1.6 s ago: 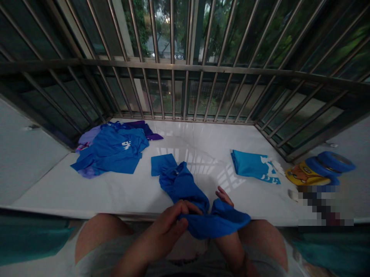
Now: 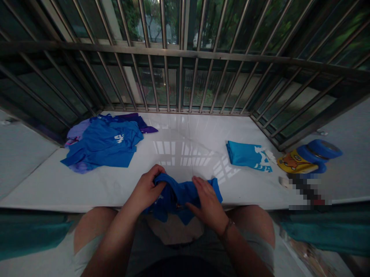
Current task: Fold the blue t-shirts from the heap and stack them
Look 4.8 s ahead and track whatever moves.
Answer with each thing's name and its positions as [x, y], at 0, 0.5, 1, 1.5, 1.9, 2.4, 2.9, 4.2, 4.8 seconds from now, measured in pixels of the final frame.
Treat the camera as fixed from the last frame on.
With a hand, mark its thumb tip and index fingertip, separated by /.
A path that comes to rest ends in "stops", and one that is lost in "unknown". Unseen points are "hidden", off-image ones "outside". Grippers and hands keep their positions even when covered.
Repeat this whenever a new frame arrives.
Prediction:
blue PEAK t-shirt: [178, 197] [179, 197] [186, 201] [182, 195] [185, 179] [183, 180] [184, 182] [175, 177] [174, 174]
left hand: [163, 181]/[164, 177] [148, 182]/[154, 176] [132, 194]/[118, 200] unknown
right hand: [192, 198]/[193, 180] [215, 185]/[211, 189] [257, 207]/[253, 202] [262, 164]/[256, 161] [209, 141]/[211, 135] [196, 179]/[198, 167] [197, 179]/[198, 167] [226, 172]/[232, 168] [230, 174]/[237, 173]

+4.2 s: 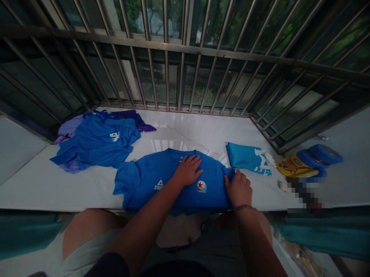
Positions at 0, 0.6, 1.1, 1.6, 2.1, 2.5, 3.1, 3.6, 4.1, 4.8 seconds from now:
left hand: [202, 170]/[203, 160] [202, 170]/[202, 160] [200, 169]/[202, 160] [200, 168]/[202, 159] [200, 168]/[202, 160] [200, 168]/[202, 160] [200, 168]/[201, 159] [200, 165]/[204, 160] [212, 170]/[217, 166] [214, 168]/[216, 162]
right hand: [226, 174]/[232, 170] [230, 176]/[237, 176] [218, 199]/[216, 192] [224, 204]/[221, 195] [219, 220]/[215, 216] [232, 200]/[232, 201] [232, 197]/[231, 196] [230, 196]/[229, 196] stops

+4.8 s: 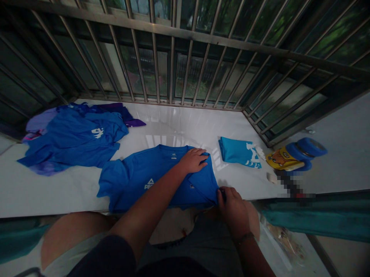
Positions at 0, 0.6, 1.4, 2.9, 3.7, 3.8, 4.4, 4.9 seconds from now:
blue PEAK t-shirt: [163, 169] [163, 170] [163, 174] [168, 182] [174, 170] stops
left hand: [206, 163]/[208, 158] [208, 166]/[212, 159] [206, 163]/[208, 157] [138, 161]/[134, 159] [149, 134]/[146, 133] [146, 132]/[143, 127] [135, 166]/[139, 162] [124, 166]/[131, 163]
right hand: [220, 191]/[220, 190] [219, 193]/[218, 186] [205, 187]/[208, 173] [196, 158]/[195, 153] [202, 136]/[204, 136] [201, 132]/[203, 131] [147, 166]/[147, 160] [144, 157]/[148, 157]

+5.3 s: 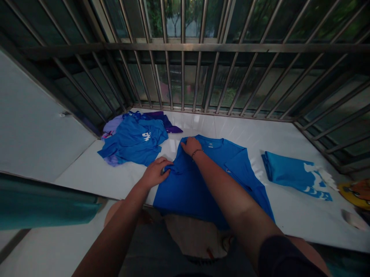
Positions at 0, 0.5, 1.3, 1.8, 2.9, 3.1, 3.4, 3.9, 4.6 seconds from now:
blue PEAK t-shirt: [208, 181] [205, 181] [211, 182] [211, 181] [206, 182] [205, 182] [204, 182] [208, 190] [208, 194]
left hand: [168, 170]/[173, 164] [165, 168]/[170, 164] [166, 168]/[169, 166] [168, 167]/[166, 168] [177, 141]/[175, 142] [180, 142]/[177, 141] [181, 142]/[177, 141] [173, 165]/[172, 163] [183, 177]/[184, 169]
right hand: [182, 143]/[187, 142] [183, 139]/[184, 138] [177, 176]/[179, 169] [172, 168]/[172, 161] [240, 147]/[240, 146] [242, 150]/[242, 149] [242, 150]/[242, 150] [258, 175]/[258, 174] [248, 189]/[247, 181]

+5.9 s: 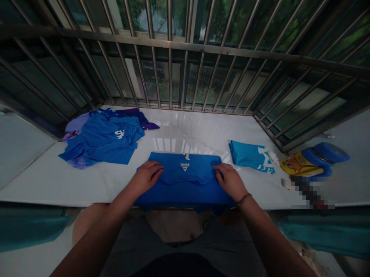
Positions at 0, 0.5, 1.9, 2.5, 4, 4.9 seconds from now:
blue PEAK t-shirt: [184, 181] [184, 181] [183, 180] [184, 180] [183, 180] [186, 161]
left hand: [161, 170]/[164, 167] [157, 157]/[155, 153] [150, 178]/[152, 177] [154, 183]/[156, 178] [152, 156]/[147, 156] [145, 170]/[148, 170]
right hand: [217, 171]/[212, 168] [214, 157]/[213, 155] [224, 179]/[218, 173] [225, 166]/[221, 162] [216, 156]/[216, 154] [228, 177]/[220, 174]

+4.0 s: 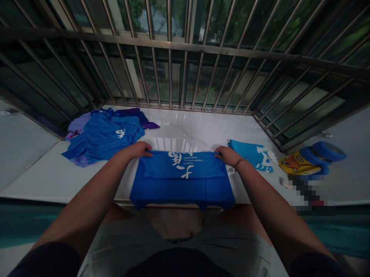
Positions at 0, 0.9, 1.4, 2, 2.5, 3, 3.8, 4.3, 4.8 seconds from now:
blue PEAK t-shirt: [182, 178] [186, 160] [186, 161] [182, 162] [182, 163] [184, 164] [187, 168] [186, 168] [175, 166]
left hand: [152, 155]/[147, 155] [145, 169]/[148, 168] [149, 165]/[150, 167] [165, 151]/[164, 144] [156, 154]/[151, 146] [158, 155]/[154, 141] [146, 182]/[147, 179] [152, 156]/[154, 155] [139, 149]/[145, 152]
right hand: [215, 155]/[215, 154] [226, 176]/[219, 173] [225, 180]/[221, 182] [181, 166]/[186, 154] [200, 160]/[205, 151] [212, 162]/[213, 150] [230, 181]/[225, 176] [223, 168]/[228, 174] [196, 150]/[197, 146]

